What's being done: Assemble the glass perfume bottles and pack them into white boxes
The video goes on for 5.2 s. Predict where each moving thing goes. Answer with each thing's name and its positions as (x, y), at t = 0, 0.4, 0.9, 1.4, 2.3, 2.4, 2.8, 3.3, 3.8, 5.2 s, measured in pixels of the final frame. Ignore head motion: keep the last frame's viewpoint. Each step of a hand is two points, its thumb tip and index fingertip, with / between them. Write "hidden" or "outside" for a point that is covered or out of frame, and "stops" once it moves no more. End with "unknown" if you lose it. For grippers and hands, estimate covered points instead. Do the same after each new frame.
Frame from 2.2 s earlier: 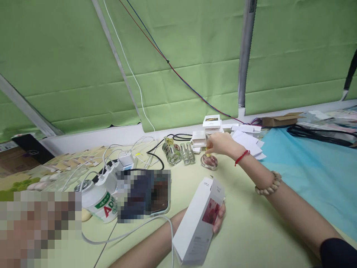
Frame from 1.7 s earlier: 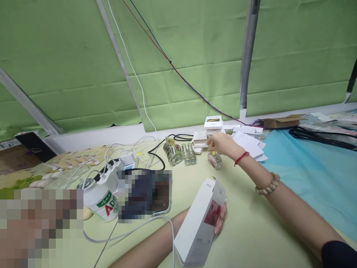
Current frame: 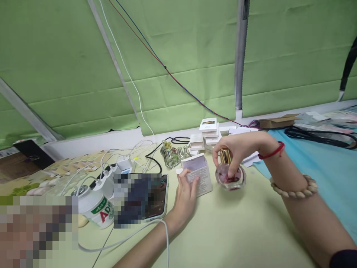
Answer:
round pink perfume bottle with gold cap: (229, 172) (196, 158) (195, 164) (201, 166) (200, 168) (200, 168) (200, 168) (200, 168) hidden hidden
left hand: (194, 179)/(190, 173) (197, 182)/(193, 175) (196, 183)/(192, 176) (197, 184)/(194, 178) (197, 180)/(186, 164) (196, 180)/(185, 164) (197, 179)/(184, 162) (197, 181)/(191, 165) (197, 180)/(197, 168) (197, 179)/(196, 172)
right hand: (228, 176)/(216, 166) (200, 167)/(189, 156) (203, 171)/(195, 164) (206, 168)/(204, 171) (206, 155)/(200, 155) (206, 156)/(201, 157) (206, 160)/(203, 163) (208, 162)/(208, 161) (215, 167)/(205, 166) (207, 170)/(204, 169)

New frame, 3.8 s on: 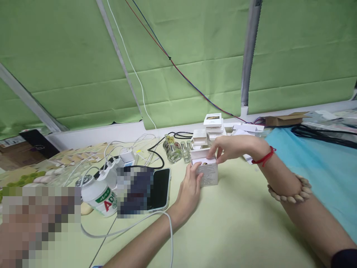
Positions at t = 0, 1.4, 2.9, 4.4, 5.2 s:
white perfume box with red picture: (206, 170) (206, 172) (206, 172) (197, 176) (191, 165)
left hand: (200, 174)/(200, 163) (200, 173)/(199, 167) (203, 174)/(200, 163) (205, 182)/(196, 162) (195, 178)/(184, 161)
right hand: (219, 162)/(209, 161) (211, 164)/(208, 163) (206, 167)/(201, 162) (206, 170)/(193, 157) (230, 191)/(225, 177)

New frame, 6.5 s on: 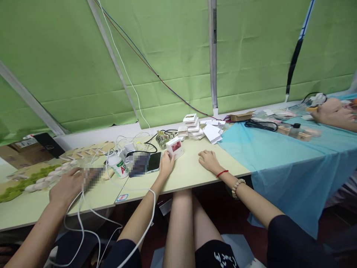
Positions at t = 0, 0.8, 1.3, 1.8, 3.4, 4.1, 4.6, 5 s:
left hand: (174, 154)/(171, 152) (167, 155)/(162, 151) (182, 174)/(187, 173) (177, 171)/(181, 173) (170, 167)/(173, 170) (169, 164)/(172, 165) (175, 161)/(176, 167) (184, 165)/(184, 169)
right hand: (200, 158)/(199, 156) (189, 153)/(193, 148) (185, 150)/(194, 145) (185, 150)/(194, 144) (184, 148)/(190, 144) (199, 166)/(199, 160) (212, 157)/(214, 160) (207, 159)/(209, 161)

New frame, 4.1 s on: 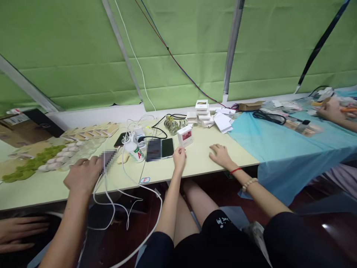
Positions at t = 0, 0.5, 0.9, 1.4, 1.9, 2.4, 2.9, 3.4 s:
left hand: (183, 149)/(185, 151) (188, 148)/(189, 153) (196, 151)/(196, 155) (199, 148)/(199, 153) (206, 139)/(206, 143) (207, 139)/(207, 144) (208, 138)/(206, 142) (199, 132)/(199, 137)
right hand: (211, 153)/(210, 148) (224, 146)/(224, 148) (219, 148)/(219, 148) (198, 136)/(199, 141) (205, 125)/(206, 129) (213, 125)/(222, 115) (217, 129)/(224, 117) (217, 130)/(224, 119)

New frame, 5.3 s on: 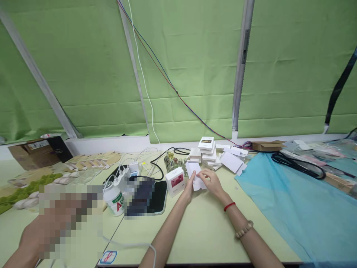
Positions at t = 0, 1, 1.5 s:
flat white unfolded carton: (196, 176) (201, 186) (201, 193)
left hand: (195, 171)/(201, 172) (196, 175)/(207, 180) (201, 179)/(198, 171)
right hand: (200, 174)/(197, 176) (206, 170)/(204, 172) (202, 174)/(202, 168)

